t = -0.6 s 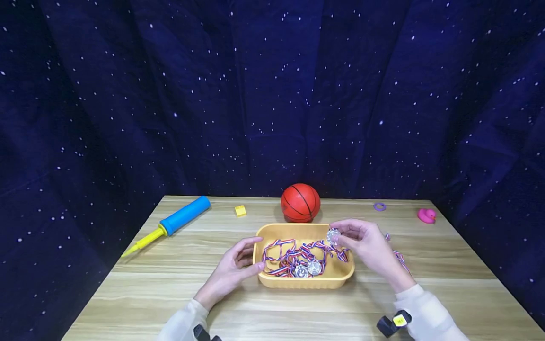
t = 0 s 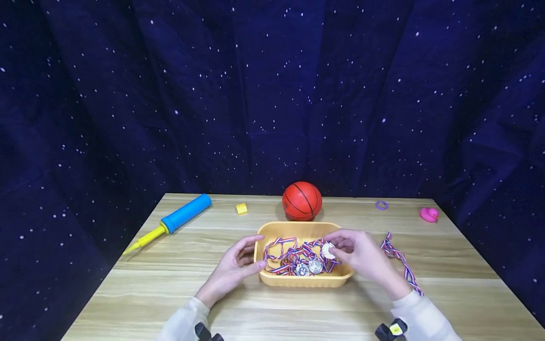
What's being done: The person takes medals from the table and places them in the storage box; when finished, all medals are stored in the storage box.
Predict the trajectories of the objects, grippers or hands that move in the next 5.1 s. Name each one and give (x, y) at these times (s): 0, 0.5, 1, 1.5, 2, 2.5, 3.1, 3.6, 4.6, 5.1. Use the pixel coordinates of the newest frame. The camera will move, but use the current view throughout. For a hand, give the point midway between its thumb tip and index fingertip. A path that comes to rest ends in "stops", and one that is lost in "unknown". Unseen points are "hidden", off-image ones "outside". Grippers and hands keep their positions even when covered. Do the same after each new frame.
shiny bronze medal with striped ribbon: (329, 250) (324, 262) (327, 268) stops
silver medal with striped ribbon: (427, 305) (427, 305) (427, 305) (427, 305) (427, 305) (427, 305) (426, 304) (426, 302) (426, 288) (423, 267)
right hand: (320, 245) (320, 244) (344, 228) (394, 229) (411, 255) (419, 278) (412, 295) (412, 297) (412, 282) (412, 264)

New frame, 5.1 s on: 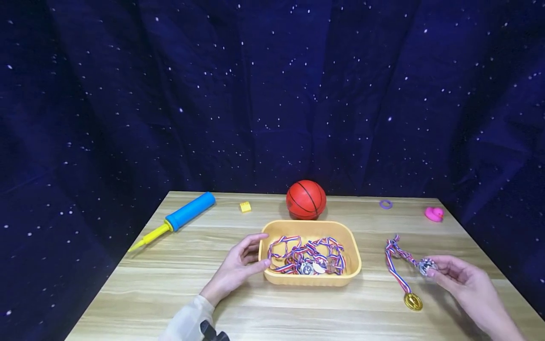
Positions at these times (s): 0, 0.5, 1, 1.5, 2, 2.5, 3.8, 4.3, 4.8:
silver medal with striped ribbon: (428, 267) (422, 234) (417, 210) (389, 189) (329, 194) (297, 207) (285, 269) stops
right hand: (417, 264) (411, 232) (407, 207) (379, 187) (321, 194) (291, 206) (285, 246) (304, 236) (343, 226)

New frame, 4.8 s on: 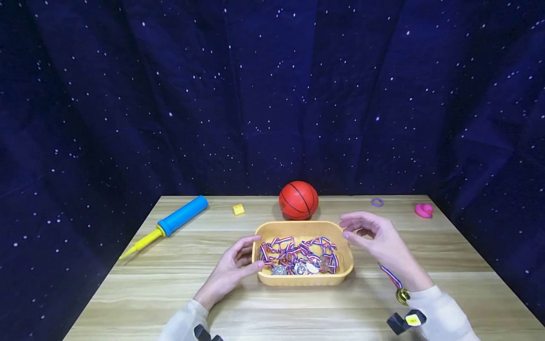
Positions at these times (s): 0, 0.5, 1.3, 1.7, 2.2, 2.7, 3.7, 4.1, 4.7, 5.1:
gold medal with striped ribbon: (403, 296) (403, 296) (403, 296) (404, 295) (403, 295) (404, 286) (404, 262) (401, 228) (362, 197) (332, 201)
right hand: (334, 225) (375, 235) (392, 275) (392, 287) (392, 290) (393, 280) (393, 257) (390, 224) (353, 194) (326, 197)

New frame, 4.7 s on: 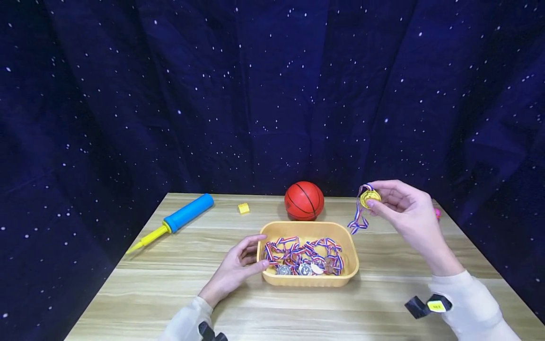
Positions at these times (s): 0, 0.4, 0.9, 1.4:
gold medal with striped ribbon: (370, 199) (340, 203) (322, 217) (319, 247)
right hand: (360, 196) (333, 198) (316, 212) (313, 239)

